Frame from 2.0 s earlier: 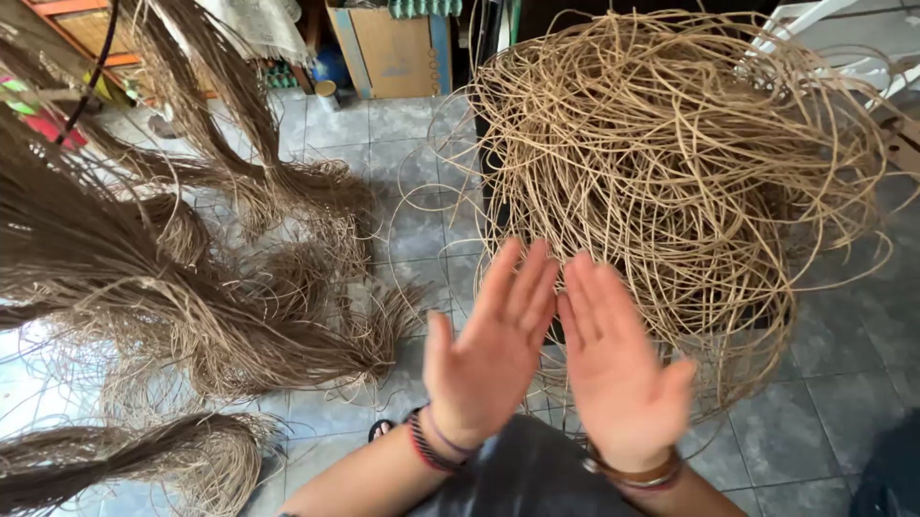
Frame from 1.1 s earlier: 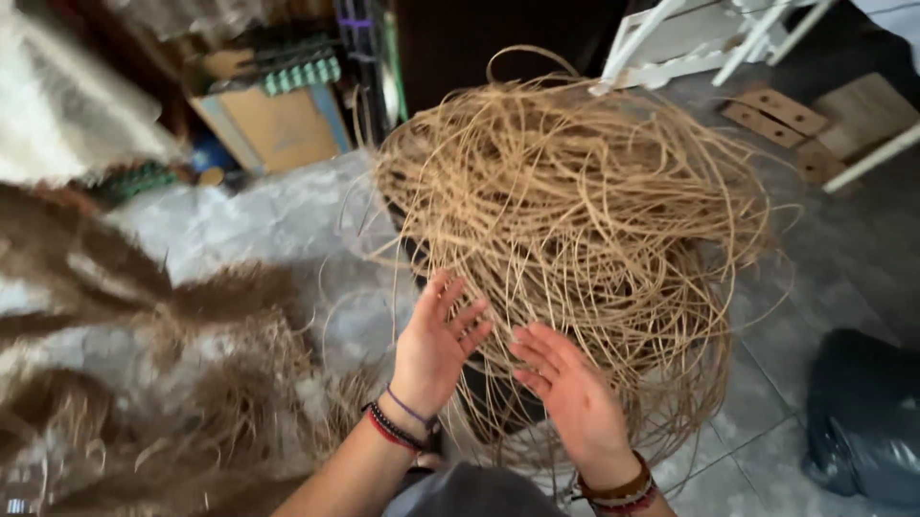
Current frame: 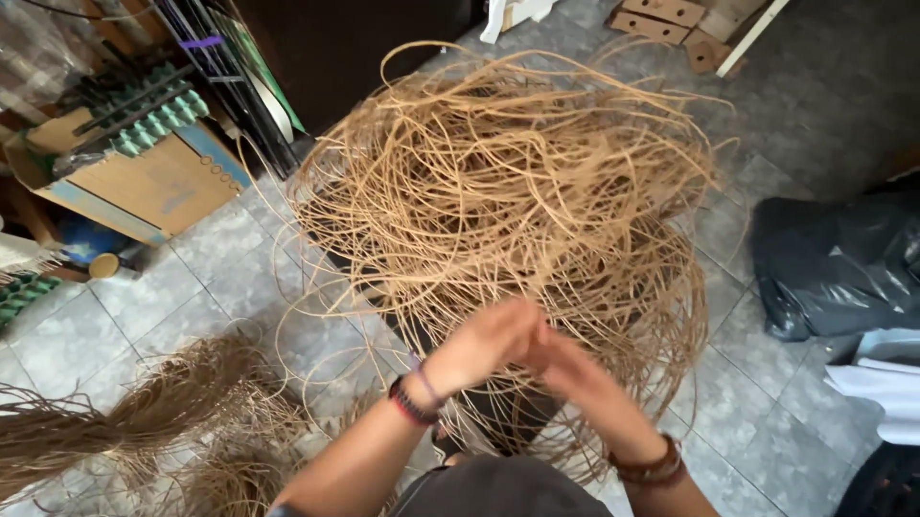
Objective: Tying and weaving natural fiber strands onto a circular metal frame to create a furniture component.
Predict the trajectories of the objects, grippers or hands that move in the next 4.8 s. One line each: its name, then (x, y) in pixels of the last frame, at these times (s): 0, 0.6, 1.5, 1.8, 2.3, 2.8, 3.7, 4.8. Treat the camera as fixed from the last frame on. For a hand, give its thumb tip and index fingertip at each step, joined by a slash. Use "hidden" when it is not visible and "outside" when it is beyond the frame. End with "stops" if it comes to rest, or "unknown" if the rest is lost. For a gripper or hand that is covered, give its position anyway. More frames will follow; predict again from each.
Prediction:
single tan fiber strand: (538, 313) (576, 386) (698, 426) (683, 494) outside outside outside outside
left hand: (537, 310)/(545, 341) (586, 378)/(600, 375) (639, 452)/(585, 397) outside/(647, 482) outside outside outside outside
right hand: (538, 369)/(509, 337) (557, 422)/(554, 428) (725, 445)/(719, 435) (709, 514)/(701, 511) outside outside outside outside

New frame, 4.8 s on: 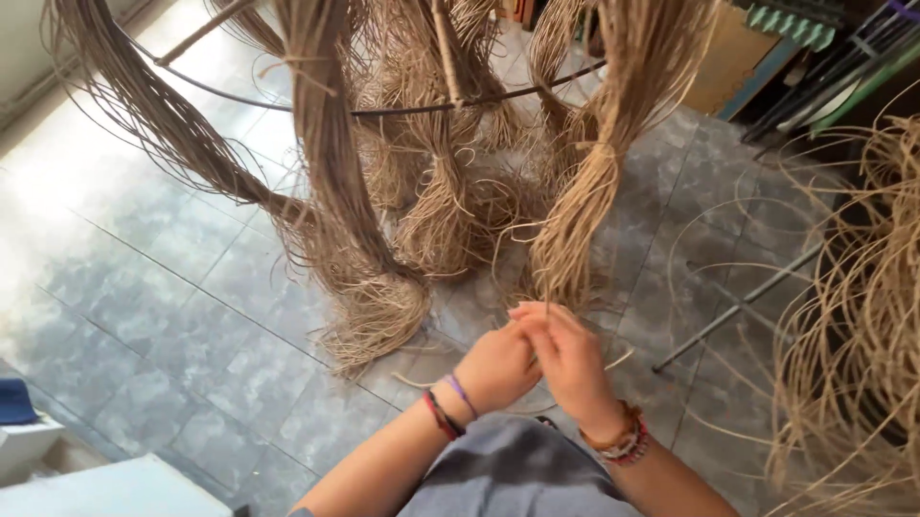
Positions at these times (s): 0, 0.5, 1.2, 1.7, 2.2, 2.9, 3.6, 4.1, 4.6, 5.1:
single tan fiber strand: (546, 323) (490, 364) (492, 345) (503, 337) (502, 356) (501, 326) (504, 330) (500, 333) (484, 341) (488, 354)
left hand: (550, 352)/(542, 339) (423, 335)/(418, 330) (438, 336)/(427, 341) (414, 318)/(406, 327) (457, 343)/(453, 347) (426, 313)/(405, 319) (456, 323)/(458, 319) (440, 320)/(447, 311) (460, 327)/(465, 316) (472, 345)/(479, 328)
right hand: (530, 324)/(517, 332) (556, 331)/(549, 338) (558, 338)/(541, 324) (601, 342)/(594, 335) (539, 338)/(525, 325) (592, 339)/(580, 325) (550, 327)/(547, 334) (556, 342)/(542, 348) (513, 367)/(498, 359) (506, 379)/(498, 364)

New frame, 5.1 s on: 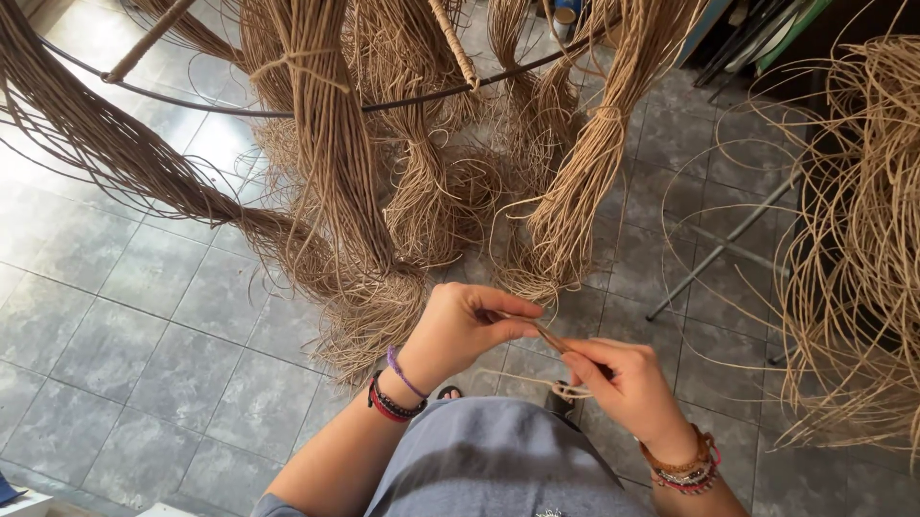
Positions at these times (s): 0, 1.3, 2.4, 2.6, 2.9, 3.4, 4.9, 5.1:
single tan fiber strand: (549, 337) (552, 329) (550, 313) (537, 324) (536, 311) (537, 317) (496, 78) (482, 82)
left hand: (537, 332)/(539, 313) (536, 345)/(559, 295) (467, 324)/(480, 314) (453, 320)/(477, 286) (463, 319)/(473, 322) (507, 327)/(507, 326) (524, 172)/(530, 137) (512, 141)/(509, 93)
right hand: (569, 358)/(555, 344) (552, 343)/(549, 343) (616, 326)/(614, 326) (597, 326)/(596, 328) (593, 326)/(590, 327) (560, 323)/(552, 320) (529, 68)/(517, 52) (519, 67)/(529, 66)

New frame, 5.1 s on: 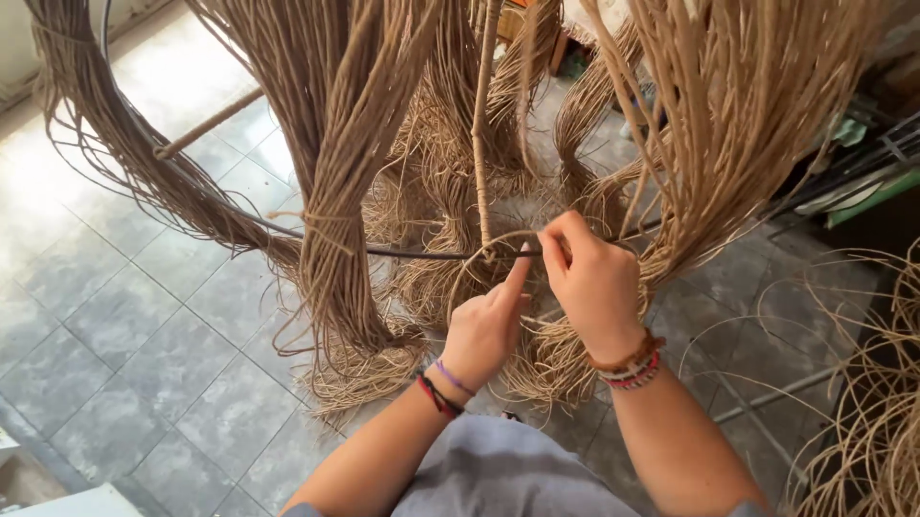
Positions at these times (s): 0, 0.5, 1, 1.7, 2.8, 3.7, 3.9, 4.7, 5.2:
single tan fiber strand: (503, 238) (524, 263) (544, 283) (528, 295) (540, 305) (531, 303) (521, 309) (498, 312) (498, 292)
left hand: (519, 298)/(526, 256) (539, 278)/(537, 258) (554, 302)/(564, 301) (532, 321)/(538, 312) (489, 362)/(484, 363) (517, 337)/(513, 330) (497, 346)/(489, 348) (431, 367)/(433, 364) (483, 305)/(499, 319)
right hand: (543, 236)/(552, 239) (551, 276)/(570, 222) (549, 323)/(553, 305) (545, 317)/(541, 312) (567, 300)/(556, 294) (541, 316)/(534, 305) (537, 319)/(535, 308) (510, 320)/(516, 310) (514, 326)/(514, 317)

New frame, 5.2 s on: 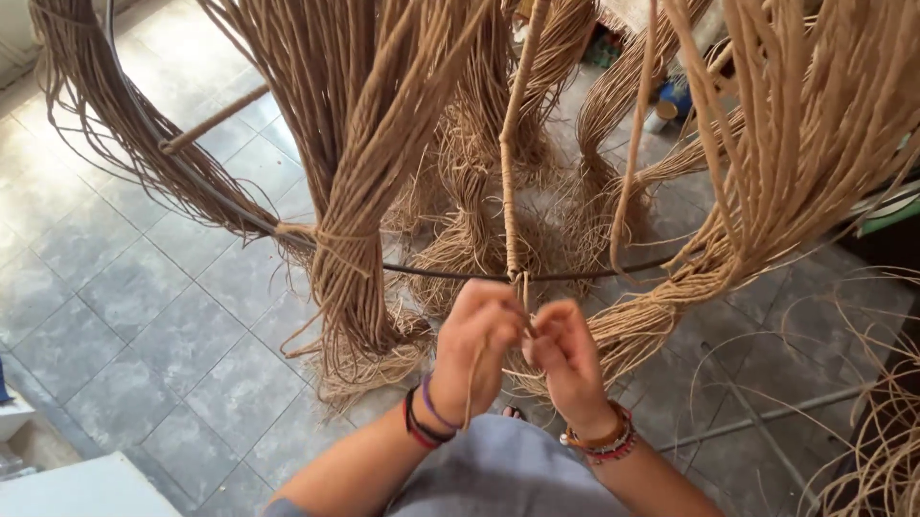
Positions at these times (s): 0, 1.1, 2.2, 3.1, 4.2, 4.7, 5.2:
single tan fiber strand: (523, 309) (513, 324) (513, 287) (499, 298) hidden hidden hidden
left hand: (508, 325)/(522, 337) (452, 294)/(484, 346) (509, 288)/(537, 308) (486, 378)/(461, 335) outside outside outside
right hand: (535, 340)/(536, 330) (521, 318)/(495, 319) (536, 289)/(546, 281) (543, 331)/(546, 283) outside outside outside

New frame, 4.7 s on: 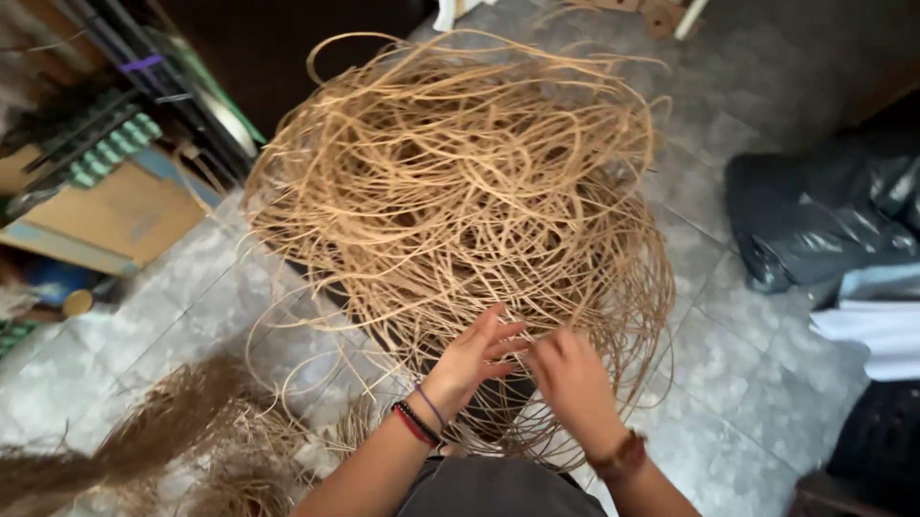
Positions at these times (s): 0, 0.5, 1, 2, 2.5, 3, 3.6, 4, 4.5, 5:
single tan fiber strand: hidden (587, 351) (596, 364) (615, 400) (620, 318) (630, 302) (646, 309) (637, 255) (634, 257) (627, 263)
tangled pile of tan fiber strands: (460, 208) (460, 208) (460, 208) (460, 208) (460, 208) (477, 194) (516, 187) (506, 196) (508, 200) (509, 203)
left hand: (491, 314)/(502, 308) (576, 339)/(581, 365) (617, 312)/(614, 291) (545, 261)/(565, 219) (620, 335)/(622, 344) (620, 181)/(624, 171) (622, 188)/(635, 191) (645, 196)/(628, 196) (617, 213)/(622, 214) (603, 194)/(615, 199)
right hand: (524, 360)/(534, 354) (626, 356)/(604, 347) (585, 385)/(602, 395) (620, 416)/(619, 422) (667, 308)/(629, 294) (638, 323)/(631, 328) (657, 325)/(644, 334) (642, 254)/(641, 279) (650, 269)/(627, 263) (648, 289)/(649, 295)

